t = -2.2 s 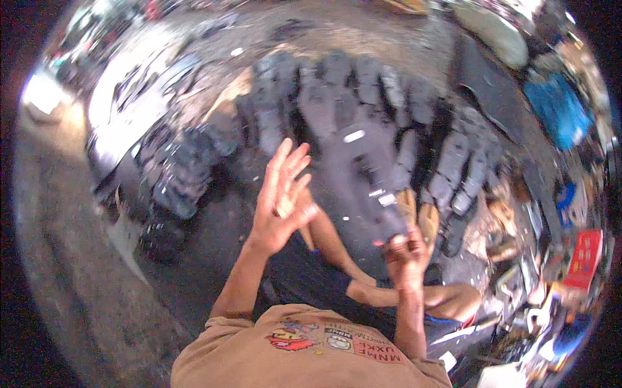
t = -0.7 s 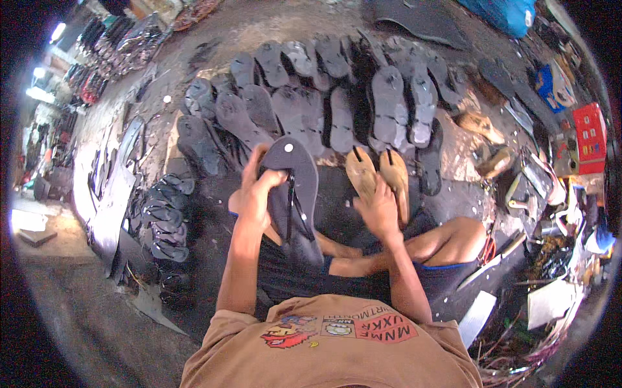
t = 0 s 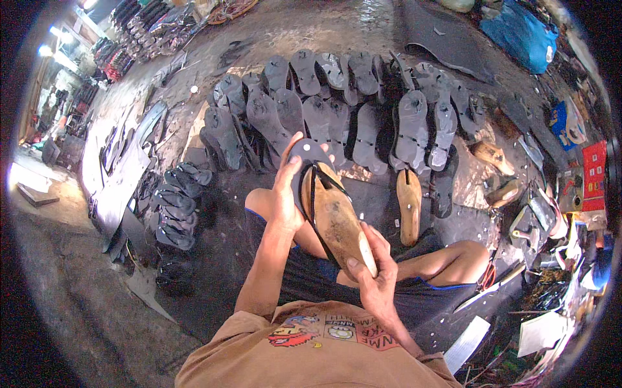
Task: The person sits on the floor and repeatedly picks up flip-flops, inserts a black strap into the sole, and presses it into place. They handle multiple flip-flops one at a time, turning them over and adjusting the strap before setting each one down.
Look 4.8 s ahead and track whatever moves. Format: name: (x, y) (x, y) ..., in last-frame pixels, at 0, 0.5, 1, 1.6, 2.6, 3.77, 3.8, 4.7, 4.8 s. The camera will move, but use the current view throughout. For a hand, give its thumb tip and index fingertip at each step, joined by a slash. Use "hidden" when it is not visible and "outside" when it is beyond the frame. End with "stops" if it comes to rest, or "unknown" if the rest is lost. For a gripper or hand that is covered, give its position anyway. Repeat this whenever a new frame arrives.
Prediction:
wooden shoe last with dark smudge: (336, 219) (341, 208) (332, 235) (373, 204) (329, 208) (375, 195) stops
black flip-flop with round sticker: (313, 189) (330, 198) (344, 222) (368, 192) (325, 164) (170, 287) (174, 280) hidden hidden
black flip-flop with round sticker: hidden hidden hidden hidden hidden (371, 130) (379, 130) (387, 229) (385, 228)
left hand: (297, 157)/(300, 134) (305, 197)/(319, 186) (293, 229)/(328, 228) (374, 228)/(352, 202) (305, 212)/(315, 205) (183, 261)/(179, 268) (186, 258)/(180, 268) (377, 248)/(384, 242) (376, 246)/(379, 237)
right hand: (350, 264)/(362, 227) (345, 258)/(360, 222) (362, 257)/(348, 273) (349, 266)/(387, 225) (325, 263)/(360, 217) (380, 159)/(383, 146) (387, 156)/(389, 145) (395, 249)/(406, 229) (393, 249)/(404, 228)

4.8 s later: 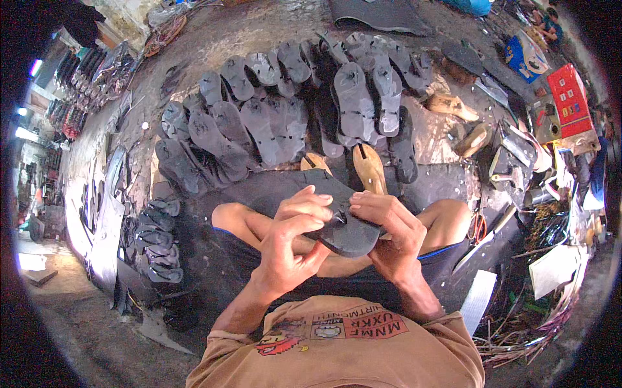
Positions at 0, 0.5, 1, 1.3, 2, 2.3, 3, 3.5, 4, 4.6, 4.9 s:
wooden shoe last with white dot: (368, 170) (368, 170) (355, 199) (303, 214) (294, 224) (292, 241) (353, 198) (316, 199) (353, 218) (370, 176) (370, 176)
black flip-flop with round sticker: (335, 213) (338, 205) (252, 176) (265, 191) (302, 208) (306, 220) (333, 190) (293, 194) (260, 180) (298, 208) (155, 269)
left hand: (332, 234)/(324, 226) (316, 221)/(316, 207) (220, 153)/(211, 140) (254, 165)/(249, 142) (263, 217)/(296, 211) (257, 233)/(305, 226) (318, 215)/(324, 217) (325, 231)/(348, 223) (249, 189)/(285, 186) (318, 247)/(309, 221) (169, 271)/(169, 272)
right hand: (355, 231)/(355, 208) (352, 225)/(348, 201) (382, 225)/(381, 202) (337, 247)/(342, 215) (348, 218)/(335, 222) (333, 252)/(330, 266) (338, 259)/(345, 216) (319, 271)/(350, 199) (348, 250)/(381, 209) (289, 176)/(289, 114) (289, 157)/(284, 135)

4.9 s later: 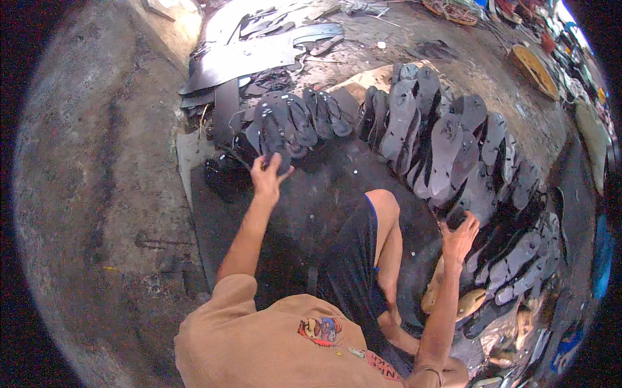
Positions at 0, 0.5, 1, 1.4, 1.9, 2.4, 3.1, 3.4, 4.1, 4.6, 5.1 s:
wooden shoe last with white dot: (469, 304) (469, 304) (469, 304) (469, 304) (462, 313) (449, 300) (420, 285) (421, 302) (466, 320) (430, 290) (438, 320)
black flip-flop with round sticker: (274, 141) (300, 138) stops
black flip-flop with white label: (471, 199) (469, 241) (486, 352) (461, 349) (488, 281) (498, 289) (459, 300) (457, 314) (483, 315) (448, 284) (474, 266)
left hand: (278, 155)/(273, 152) (453, 249)/(456, 188) (449, 336)/(494, 320) (434, 333)/(452, 333) (467, 206)/(475, 199) (469, 224)/(476, 209) (423, 263)/(427, 275) (419, 274)/(433, 294) (450, 304)/(446, 303) (395, 322)/(417, 309) (436, 229)/(447, 256)
right hand: (449, 224)/(467, 211) (452, 293)/(458, 282) (446, 347)/(473, 342) (434, 339)/(461, 330) (448, 326)/(464, 318) (423, 333)/(451, 321) (437, 319)/(426, 309) (417, 325)/(400, 330) (414, 344)/(457, 324) (388, 339)/(453, 312) (410, 345)/(445, 330)

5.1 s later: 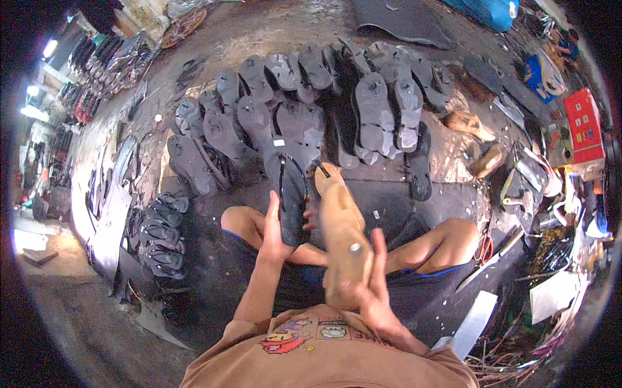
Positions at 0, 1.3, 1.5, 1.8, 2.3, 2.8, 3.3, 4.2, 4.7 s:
wooden shoe last with white dot: (346, 242) (381, 191) (381, 191) (381, 191) (381, 191) (381, 191) (381, 191) (365, 232) (320, 238)
black flip-flop with white label: (289, 191) (171, 310) (154, 304) hidden hidden hidden hidden hidden hidden
black flip-flop with white label: hidden (274, 108) (276, 151) (325, 210) (365, 253) (356, 251) (355, 247) (274, 188) (287, 203)
left hand: (270, 192)/(304, 194) (175, 293)/(174, 297) (204, 224)/(187, 213) (288, 223)/(274, 203) (349, 271)/(354, 264) (350, 271)/(347, 243) (348, 260)/(343, 244) (246, 162)/(238, 145) (258, 168)/(265, 154)
right hand: (346, 285)/(379, 232) (321, 115)/(317, 109) (331, 188)/(334, 184) (346, 224)/(349, 208) (371, 269)/(377, 237) (369, 262)/(368, 237) (368, 255)/(370, 232) (393, 254)/(392, 232) (340, 280)/(351, 251)

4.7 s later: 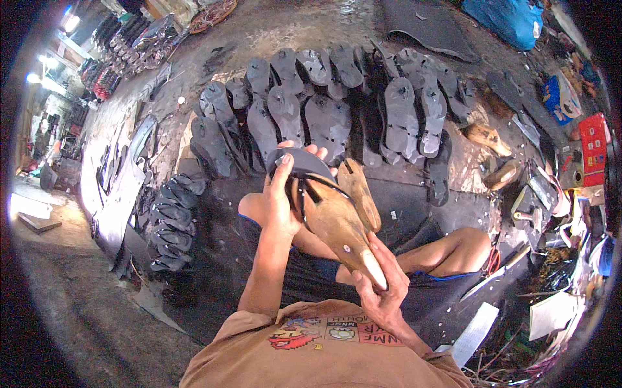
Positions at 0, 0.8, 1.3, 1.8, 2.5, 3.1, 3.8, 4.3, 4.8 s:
wooden shoe last with white dot: (340, 230) (329, 229) (358, 230) (384, 217) (355, 191) (402, 192) stops
black flip-flop with white label: (309, 192) (348, 215) (377, 205) (365, 206) (345, 176) (332, 198) (165, 232) stops
black flip-flop with round sticker: hidden hidden hidden hidden hidden hidden (313, 118) (311, 205) (362, 243)
left hand: (285, 155)/(292, 143) (299, 216)/(329, 216) (346, 255)/(349, 216) (351, 230)/(349, 228) (327, 206)/(362, 203) (312, 216)/(358, 220) (173, 237)/(174, 243) (297, 214)/(290, 187) (348, 254)/(349, 239)
right hand: (355, 273)/(369, 245) (357, 239)/(346, 249) (359, 259)/(343, 248) (358, 278)/(371, 238) (348, 248)/(392, 197) (374, 196)/(404, 147) (309, 149)/(310, 132) (348, 230)/(347, 212) (365, 245)/(374, 225)

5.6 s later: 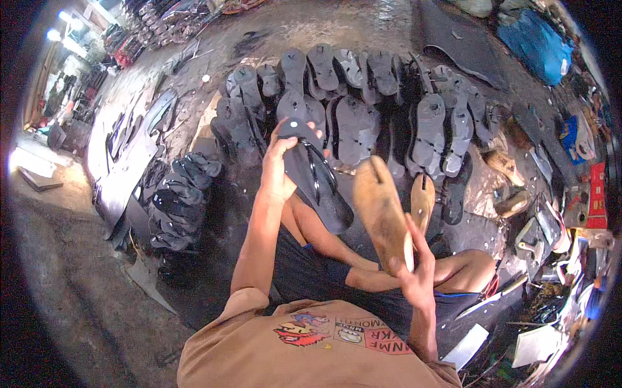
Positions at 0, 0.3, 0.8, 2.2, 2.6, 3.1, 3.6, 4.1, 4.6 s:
wooden shoe last with dark smudge: (383, 213) (359, 222) (346, 211) (396, 239) (370, 205) (380, 202) (381, 195) stops
black flip-flop with round sticker: (316, 177) (333, 180) (352, 197) (377, 227) (364, 193) (318, 168) (246, 176) (166, 225) (171, 222)
black flip-flop: hidden hidden hidden hidden hidden hidden hidden (331, 127) (385, 218)
left hand: (297, 139)/(299, 116) (325, 153)/(323, 120) (338, 210)/(354, 210) (355, 248)/(358, 254) (337, 219)/(356, 210) (310, 197)/(292, 180) (245, 224)/(240, 211) (191, 227)/(179, 229) (369, 224)/(380, 216)
right hand: (392, 253)/(401, 217) (369, 270)/(381, 229) (342, 255)/(355, 221) (385, 295)/(389, 246) (355, 260)/(395, 207) (371, 231)/(395, 202) (312, 187)/(311, 145) (356, 153)/(361, 147) (402, 224)/(425, 192)

